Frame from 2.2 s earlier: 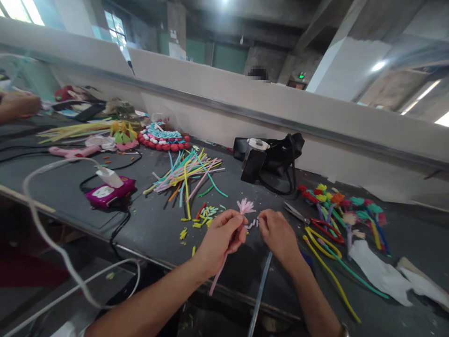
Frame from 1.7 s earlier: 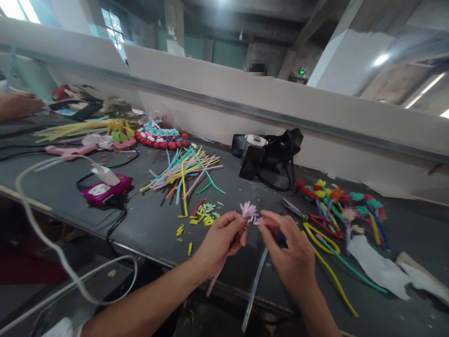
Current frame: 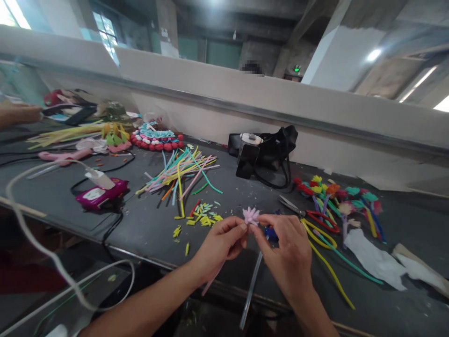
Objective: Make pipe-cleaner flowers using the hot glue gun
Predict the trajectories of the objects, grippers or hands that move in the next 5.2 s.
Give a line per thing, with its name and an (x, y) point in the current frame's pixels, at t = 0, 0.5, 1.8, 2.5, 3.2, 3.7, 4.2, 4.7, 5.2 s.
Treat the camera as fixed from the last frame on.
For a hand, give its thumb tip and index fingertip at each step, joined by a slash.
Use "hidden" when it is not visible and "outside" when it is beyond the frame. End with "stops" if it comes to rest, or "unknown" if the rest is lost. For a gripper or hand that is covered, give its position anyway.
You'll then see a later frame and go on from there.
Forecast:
pink pipe-cleaner flower: (250, 217) (251, 217) (246, 212) (249, 212) (241, 205) (238, 208) (234, 200) (235, 200) (240, 204)
blue hot glue gun: (271, 234) (271, 234) (271, 234) (271, 234) (275, 230) (275, 233) (308, 225) (283, 239) (283, 241)
left hand: (250, 224)/(247, 234) (251, 226)/(250, 235) (246, 220)/(251, 228) (247, 220)/(250, 228) (237, 215)/(237, 225) (234, 218)/(229, 223) (233, 212)/(234, 216) (234, 212)/(237, 216) (237, 216)/(240, 221)
right hand: (256, 226)/(259, 220) (260, 227)/(258, 224) (276, 229)/(275, 229) (261, 229)/(257, 227) (279, 232)/(279, 222) (282, 240)/(278, 230) (308, 228)/(295, 226) (278, 250)/(267, 249) (274, 258)/(266, 256)

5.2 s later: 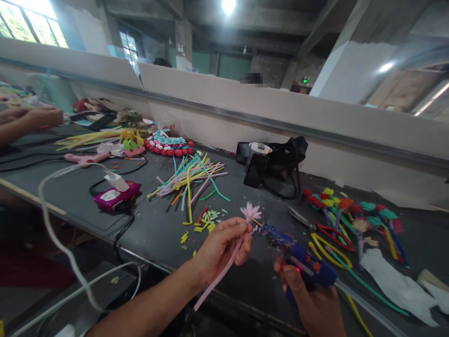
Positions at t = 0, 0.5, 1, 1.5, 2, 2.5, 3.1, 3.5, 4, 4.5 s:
pink pipe-cleaner flower: (250, 213) (251, 214) (251, 214) (251, 214) (250, 214) (251, 214) (251, 214) (248, 205) (242, 200) (241, 202)
blue hot glue gun: (297, 256) (298, 254) (297, 253) (297, 253) (297, 255) (297, 254) (298, 257) (297, 245) (288, 252) (288, 252)
left hand: (247, 225)/(251, 231) (247, 225)/(251, 231) (247, 225)/(251, 231) (248, 225)/(252, 231) (246, 223)/(251, 231) (247, 224)/(252, 232) (247, 223)/(250, 231) (245, 217)/(248, 223) (243, 211)/(245, 215) (240, 212)/(243, 217)
right hand: (285, 272)/(276, 270) (286, 280)/(279, 270) (282, 279)/(274, 269) (284, 276)/(279, 268) (287, 270)/(279, 272) (283, 281)/(278, 271) (282, 271)/(280, 262) (293, 252)/(297, 246) (298, 248)/(298, 242) (253, 231)/(248, 233)

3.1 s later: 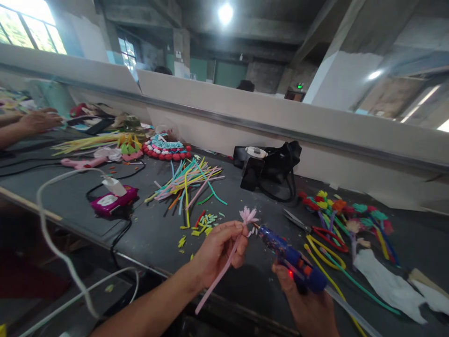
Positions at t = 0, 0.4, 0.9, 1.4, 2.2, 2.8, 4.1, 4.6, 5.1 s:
pink pipe-cleaner flower: (247, 217) (244, 209) (238, 203) (238, 205) (259, 221) (259, 222) (263, 230) stops
blue hot glue gun: (292, 258) (294, 248) (287, 254) stops
left hand: (243, 226)/(246, 234) (241, 220)/(244, 226) (239, 215)/(241, 218) (237, 216)/(240, 220) (258, 228)/(258, 237) (260, 232)/(254, 241) (262, 239)/(259, 244) (259, 244)/(259, 247) (259, 244)/(259, 247)
right hand: (277, 273)/(276, 264) (289, 254)/(292, 248) (294, 250)/(294, 244) (250, 234)/(245, 236) (266, 243)/(262, 243) (263, 242)/(261, 243) (272, 237)/(270, 236) stops

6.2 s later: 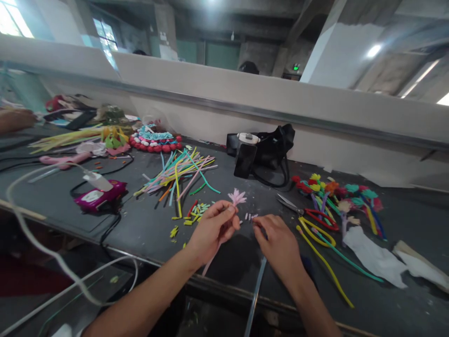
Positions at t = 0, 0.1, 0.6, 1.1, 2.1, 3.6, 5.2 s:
pink pipe-cleaner flower: (236, 198) (237, 198) (236, 201) (240, 206) (245, 212) (249, 215) (232, 199)
blue hot glue gun: (305, 263) (305, 263) (305, 263) (305, 263) (305, 263) (305, 263) (278, 240)
left hand: (237, 207)/(237, 213) (237, 207)/(236, 212) (235, 210)/(234, 217) (239, 213)/(237, 220) (244, 218)/(242, 225) (246, 223)/(248, 230) (232, 208)/(234, 212)
right hand: (256, 225)/(252, 223) (252, 225)/(245, 221) (247, 225)/(242, 227) (261, 219)/(260, 216) (257, 224)/(255, 221) (259, 220)/(258, 219) (287, 248)/(290, 234)

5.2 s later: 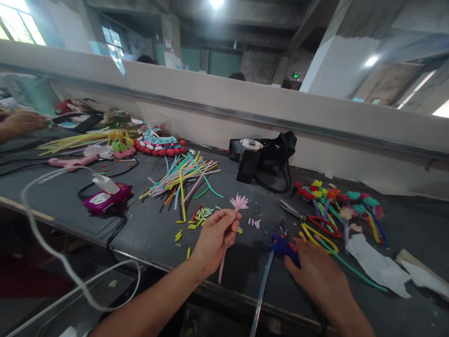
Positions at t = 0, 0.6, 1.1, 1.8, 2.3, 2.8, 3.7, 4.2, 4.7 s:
pink pipe-cleaner flower: (239, 204) (244, 209) (246, 211) (246, 210) (246, 211) (245, 211) (247, 213) (247, 213) (243, 208)
blue hot glue gun: (282, 246) (307, 228) (291, 247) (282, 253) (282, 252) (281, 252) (281, 250) (281, 250) (291, 235)
left hand: (239, 212)/(240, 217) (244, 218)/(245, 225) (244, 218)/(246, 225) (244, 218)/(244, 223) (244, 219)/(243, 223) (242, 218)/(247, 224) (245, 220)/(248, 227) (245, 220)/(248, 227) (240, 217)/(243, 223)
right hand: (291, 254)/(293, 240) (300, 241)/(300, 236) (279, 255)/(279, 254) (269, 263)/(272, 265) (269, 263)/(273, 266) (270, 262)/(276, 269) (268, 260)/(278, 270) (269, 259)/(275, 264) (281, 242)/(291, 238)

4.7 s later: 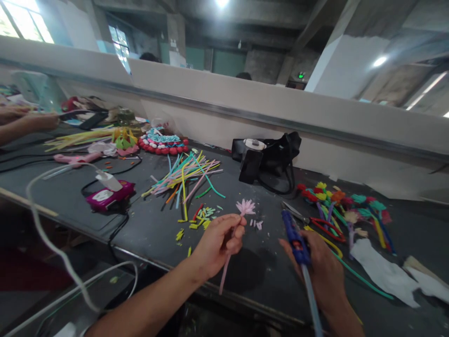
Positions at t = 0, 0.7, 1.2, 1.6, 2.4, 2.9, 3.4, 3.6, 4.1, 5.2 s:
pink pipe-cleaner flower: (245, 209) (242, 205) (244, 207) (242, 206) (256, 218) (246, 209) (249, 213) (247, 212) (253, 220) (257, 224)
blue hot glue gun: (295, 239) (286, 247) stops
short pink pipe-cleaner piece: hidden hidden hidden hidden (255, 233) (259, 234) (258, 238) (255, 244) (260, 228) (261, 230)
left hand: (242, 218)/(245, 224) (239, 215)/(243, 221) (242, 217)/(245, 224) (240, 216)/(243, 222) (256, 226)/(249, 236) (247, 218)/(239, 230) (252, 222)/(244, 233) (250, 221)/(243, 231) (253, 228)/(251, 237) (256, 234)/(256, 243)
right hand: (284, 245)/(294, 240) (284, 232)/(281, 228) (246, 231)/(240, 233) (249, 229)/(246, 230) (258, 236)/(259, 233) (264, 240)/(260, 237) (261, 239)/(258, 241) (264, 244)/(255, 244) (267, 233)/(264, 231) (267, 232)/(267, 232)

